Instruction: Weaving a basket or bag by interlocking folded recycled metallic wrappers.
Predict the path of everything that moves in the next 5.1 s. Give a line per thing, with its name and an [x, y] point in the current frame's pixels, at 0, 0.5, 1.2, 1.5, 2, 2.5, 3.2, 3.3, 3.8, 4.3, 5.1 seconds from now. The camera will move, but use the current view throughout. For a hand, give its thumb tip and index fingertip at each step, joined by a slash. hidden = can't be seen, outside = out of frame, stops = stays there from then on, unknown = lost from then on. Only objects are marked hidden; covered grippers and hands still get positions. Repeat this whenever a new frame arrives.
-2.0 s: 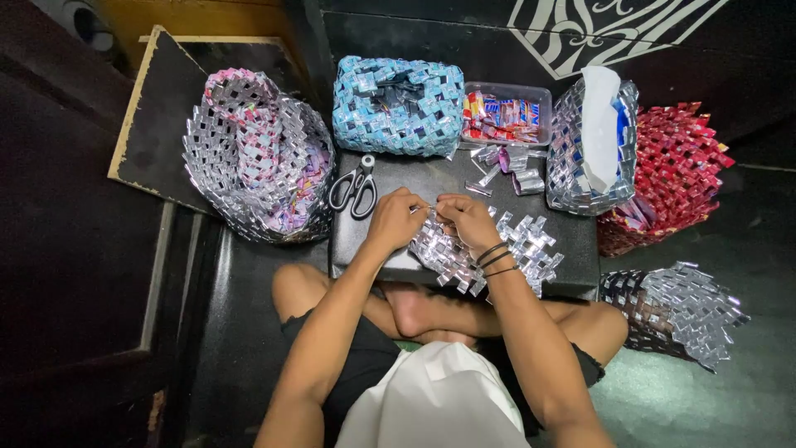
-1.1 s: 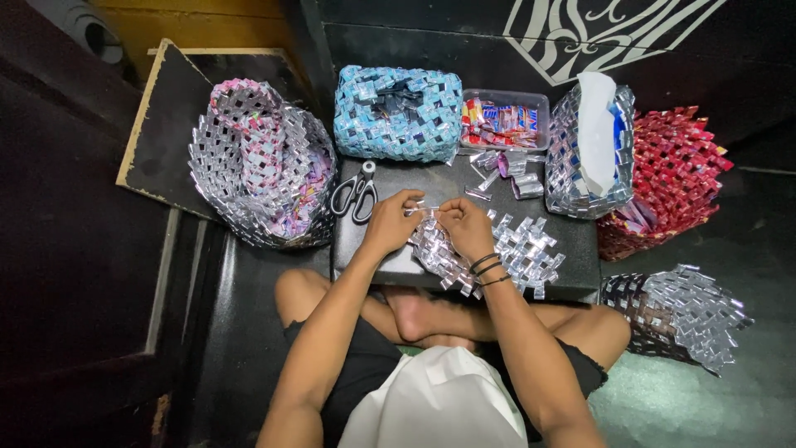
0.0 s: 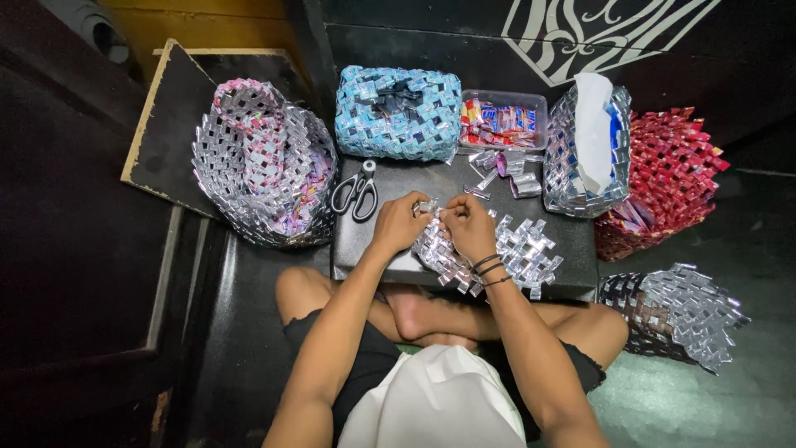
woven silver wrapper panel: [484, 254] [489, 248] [492, 247] [488, 246] [483, 241] [476, 243] [466, 231] [467, 230] [476, 223] [475, 226] [467, 225]
narrow folded foil piece: [478, 193] [478, 193] [478, 193] [478, 193] [478, 193] [478, 193] [473, 180] [471, 179] [475, 176] [475, 176] hidden
left hand: [430, 217]/[427, 203] [433, 214]/[430, 208] [440, 218]/[439, 199] [431, 214]/[429, 211] [424, 213]/[422, 209] [419, 213]/[422, 192] [420, 206]/[410, 189] [420, 208]/[413, 190] [412, 201]/[407, 188] [411, 199]/[406, 190] [397, 199]/[400, 195]
right hand: [442, 217]/[446, 210] [449, 218]/[449, 200] [449, 214]/[445, 209] [452, 216]/[450, 213] [456, 210]/[451, 199] [457, 228]/[453, 217] [479, 188]/[481, 182] [478, 186]/[482, 180] [537, 160]/[537, 144] [530, 173]/[526, 161] [383, 107]/[382, 107]

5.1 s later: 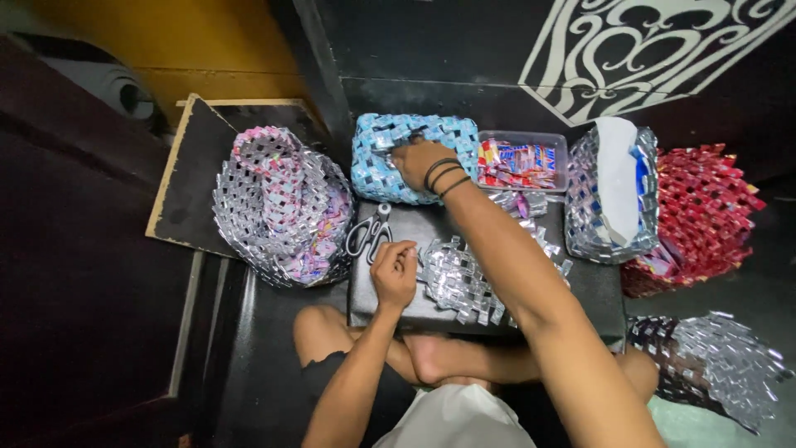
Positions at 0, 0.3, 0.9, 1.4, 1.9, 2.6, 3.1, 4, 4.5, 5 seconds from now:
woven silver wrapper panel: [483, 276] [480, 278] [481, 280] [487, 279] [484, 288] [496, 291] [496, 291] [495, 281] stops
folded silver wrapper strip: hidden hidden hidden hidden [484, 227] [485, 244] [485, 248] [457, 248] stops
left hand: [412, 249]/[414, 244] [413, 250]/[418, 248] [413, 250]/[418, 248] [416, 248]/[420, 247] [428, 255]/[426, 244] [477, 249]/[477, 238] [482, 254]/[485, 233] [446, 255]/[447, 245] stops
right hand: [397, 157]/[396, 156] [409, 160]/[413, 159] [426, 143]/[419, 148] [493, 232]/[492, 229] [495, 253]/[492, 249] [499, 253]/[501, 238] [491, 254]/[488, 250] [467, 247]/[467, 246] stops

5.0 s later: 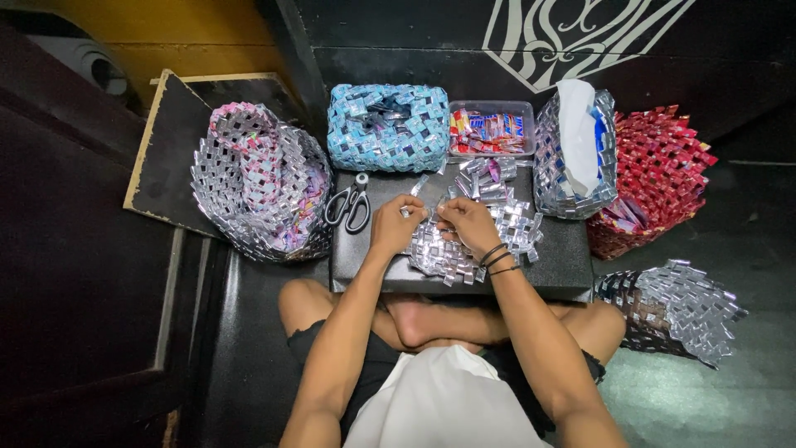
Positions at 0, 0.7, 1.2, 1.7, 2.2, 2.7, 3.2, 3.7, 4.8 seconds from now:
folded silver wrapper strip: [432, 209] [432, 208] [424, 207] [416, 206] [421, 208] [421, 211] [425, 216] hidden hidden
left hand: [422, 217]/[421, 209] [424, 218]/[425, 209] [424, 223]/[422, 202] [426, 224]/[421, 205] [421, 219]/[415, 216] [420, 222]/[419, 215] [419, 215]/[414, 215] [427, 221]/[421, 188] [426, 215]/[421, 216]
right hand: [440, 210]/[440, 211] [437, 213]/[436, 212] [429, 214]/[427, 210] [418, 210]/[418, 206] [435, 213]/[431, 208] [429, 220]/[432, 210] [435, 220]/[433, 215] stops

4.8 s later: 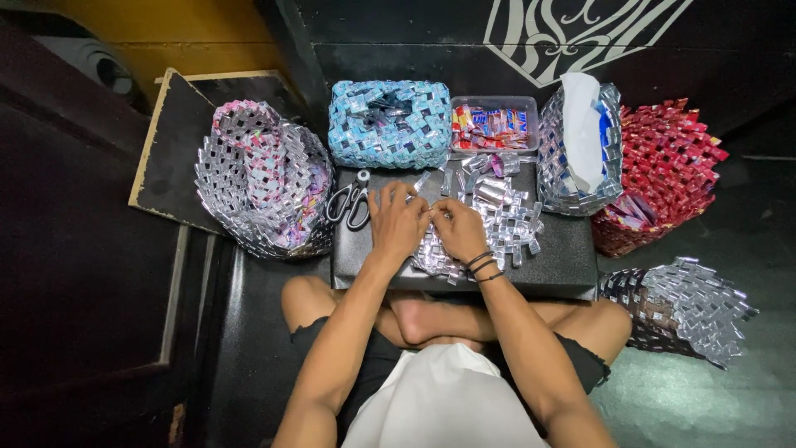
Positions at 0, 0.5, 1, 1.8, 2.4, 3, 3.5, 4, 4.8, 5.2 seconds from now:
left hand: [426, 213]/[422, 214] [424, 215]/[422, 218] [421, 208]/[422, 207] [429, 212]/[432, 210] [421, 216]/[422, 205] [421, 217]/[424, 212] [429, 203]/[435, 196] [430, 203]/[422, 179] [413, 221]/[416, 217] [412, 218]/[415, 218]

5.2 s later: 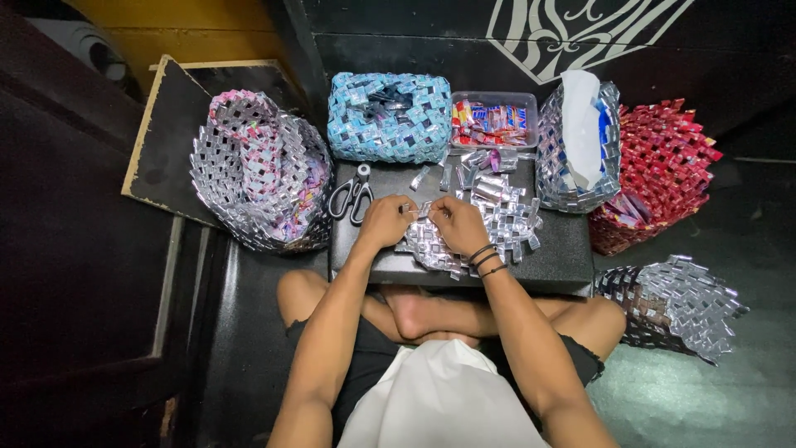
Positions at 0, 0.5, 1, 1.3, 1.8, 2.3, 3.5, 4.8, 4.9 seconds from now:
left hand: [411, 214]/[414, 213] [412, 215]/[416, 211] [414, 215]/[417, 210] [415, 214]/[417, 210] [406, 216]/[410, 207] [405, 201]/[411, 204] [423, 213]/[421, 207] stops
right hand: [437, 215]/[434, 214] [438, 216]/[431, 208] [435, 211]/[432, 208] [437, 211]/[434, 210] [439, 209]/[436, 210] [440, 208]/[438, 209] [439, 214]/[442, 202] [448, 197]/[446, 202] [461, 192]/[458, 196]

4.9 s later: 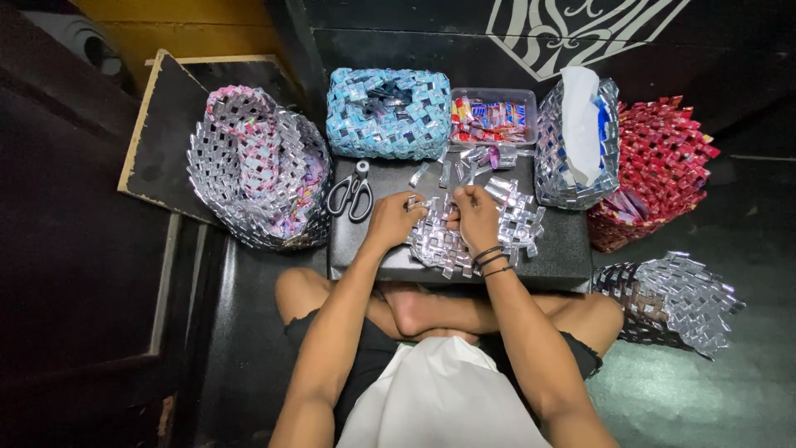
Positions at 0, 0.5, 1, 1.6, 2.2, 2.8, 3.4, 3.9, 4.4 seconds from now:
folded silver wrapper strip: [444, 174] [442, 174] [439, 176] [433, 195] [422, 199] [421, 201] stops
left hand: [422, 214]/[423, 205] [419, 218]/[421, 209] [419, 216]/[421, 209] [418, 211]/[417, 208] [423, 222]/[417, 206] [418, 213]/[417, 208] [415, 209]/[405, 184] [418, 207]/[415, 205] [420, 212]/[415, 206]
right hand: [459, 191]/[456, 195] [442, 183]/[447, 179] [444, 182]/[450, 181] [436, 205]/[440, 204] [423, 207]/[430, 195] [429, 209]/[433, 201] [429, 211]/[427, 209] stops

